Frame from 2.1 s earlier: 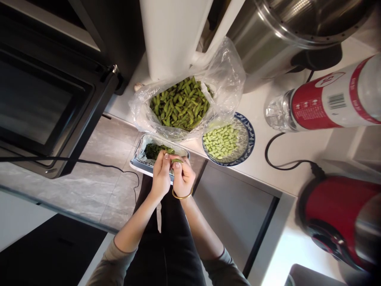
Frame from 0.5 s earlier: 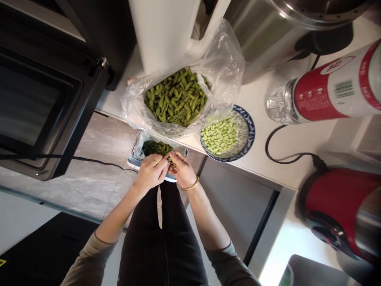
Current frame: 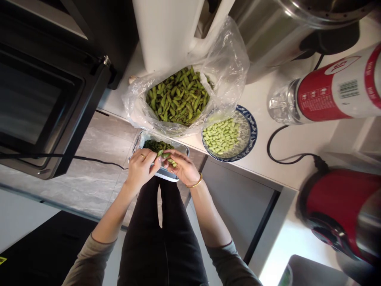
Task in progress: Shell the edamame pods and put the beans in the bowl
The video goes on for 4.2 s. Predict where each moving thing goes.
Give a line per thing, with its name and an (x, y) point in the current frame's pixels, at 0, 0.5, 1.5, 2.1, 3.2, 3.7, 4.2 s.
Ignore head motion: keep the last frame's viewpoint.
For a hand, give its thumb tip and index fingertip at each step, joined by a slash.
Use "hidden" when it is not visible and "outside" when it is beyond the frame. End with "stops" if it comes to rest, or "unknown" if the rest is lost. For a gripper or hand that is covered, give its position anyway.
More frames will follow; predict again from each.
green edamame pod: hidden hidden hidden hidden (163, 113) (175, 144) (175, 154)
handful of shelled edamame beans: (173, 164) hidden hidden (181, 159) (188, 163) (186, 161) (182, 165)
left hand: (158, 157)/(156, 163) (162, 157)/(165, 158) (163, 154)/(164, 158) (164, 148)/(166, 146) (171, 117)/(170, 108) (176, 141)/(169, 137) (172, 158)/(171, 157)
right hand: (170, 156)/(164, 153) (169, 154)/(166, 152) (168, 153)/(161, 151) (190, 147)/(184, 159) (186, 153)/(182, 147) (187, 147)/(176, 152) (180, 150)/(177, 154)

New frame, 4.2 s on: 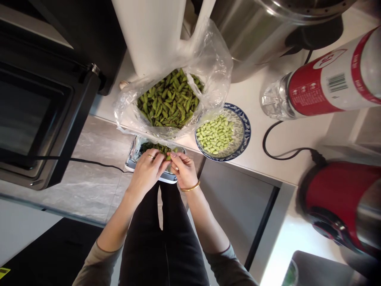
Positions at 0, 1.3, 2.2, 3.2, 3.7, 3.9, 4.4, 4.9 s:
left hand: (166, 161)/(166, 159) (166, 164)/(163, 171) (161, 160)/(160, 167) (154, 158)/(151, 155) (156, 154)/(152, 152) unknown

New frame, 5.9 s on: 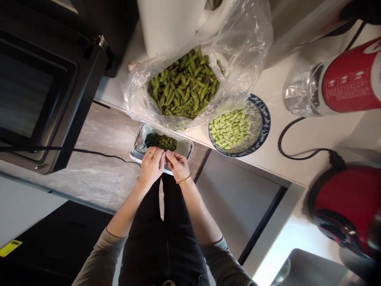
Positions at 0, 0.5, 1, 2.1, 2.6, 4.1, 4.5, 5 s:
green edamame pod: hidden hidden hidden (177, 115) (178, 154) (176, 149) (169, 149) (174, 145)
left hand: (162, 154)/(165, 157) (160, 151)/(163, 151) (157, 149)/(160, 144) (176, 120)/(178, 116) (176, 157)/(174, 157) (173, 150)/(172, 155) (168, 143)/(165, 155) (170, 146)/(169, 149)
right hand: (168, 151)/(166, 158) (163, 152)/(165, 155) (167, 151)/(164, 147) (204, 138)/(194, 142) (181, 146)/(185, 161) (179, 146)/(175, 153) (172, 149)/(174, 152) (173, 150)/(170, 144)

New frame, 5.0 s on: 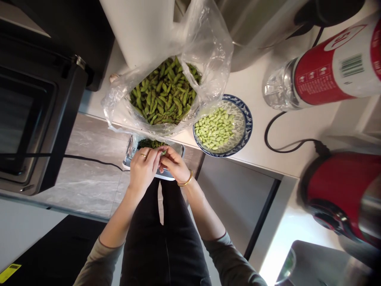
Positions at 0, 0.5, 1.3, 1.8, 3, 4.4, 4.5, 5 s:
green edamame pod: hidden hidden hidden hidden (167, 160) (159, 161) (158, 161) (151, 158)
handful of shelled edamame beans: hidden hidden hidden (175, 152) hidden hidden (164, 167) (165, 167)
left hand: (158, 153)/(158, 155) (159, 154)/(160, 158) (149, 153)/(152, 151) (153, 120)/(156, 122) (168, 162)/(165, 165) (158, 164)/(157, 170) (153, 163)/(154, 167) (149, 161)/(150, 157)
right hand: (160, 157)/(159, 151) (163, 150)/(164, 157) (163, 157)/(161, 158) (173, 154)/(172, 143) (168, 151)/(171, 164) (154, 152)/(158, 162) (156, 151)/(157, 160) (157, 157)/(160, 162)

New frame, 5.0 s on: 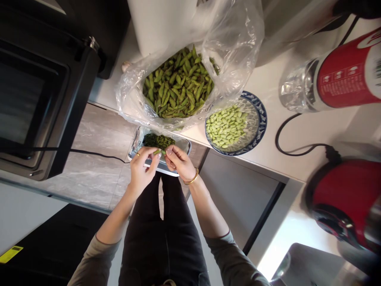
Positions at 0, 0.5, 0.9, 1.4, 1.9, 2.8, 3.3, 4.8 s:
green edamame pod: (160, 152) (158, 150) (161, 152) (164, 154) (166, 156) (164, 156) (164, 150) hidden
handful of shelled edamame beans: (173, 161) (174, 161) (175, 161) hidden hidden hidden (167, 167) (175, 158)
left hand: (158, 155)/(159, 151) (159, 152)/(161, 151) (161, 154)/(164, 146) (163, 162)/(169, 161) (162, 159)/(167, 159) (159, 156)/(160, 158) (158, 157)/(164, 153) (166, 101)/(163, 96)
right hand: (167, 150)/(169, 156) (169, 155)/(170, 165) (170, 150)/(170, 158) (166, 156)/(169, 166) (167, 156)/(167, 164) (165, 158)/(162, 161) (161, 154)/(160, 158) (175, 149)/(169, 145)

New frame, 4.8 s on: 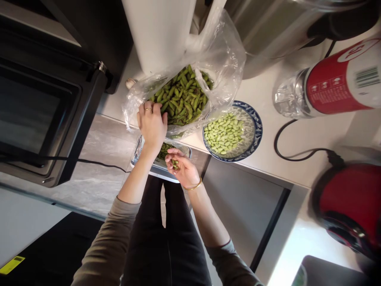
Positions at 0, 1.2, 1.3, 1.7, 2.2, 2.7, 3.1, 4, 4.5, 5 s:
green edamame pod: hidden (171, 165) (172, 165) (169, 159) (170, 159) (169, 159) (166, 162) (164, 165) (163, 164) (161, 166)
left hand: (166, 112)/(163, 107) (169, 165)/(169, 171) (169, 165)/(169, 175) (172, 170)/(170, 176) (168, 163)/(167, 161) (166, 160)/(166, 169) (166, 165)/(164, 172) (161, 164)/(162, 170) (160, 168)/(163, 170) (159, 165)/(160, 170)

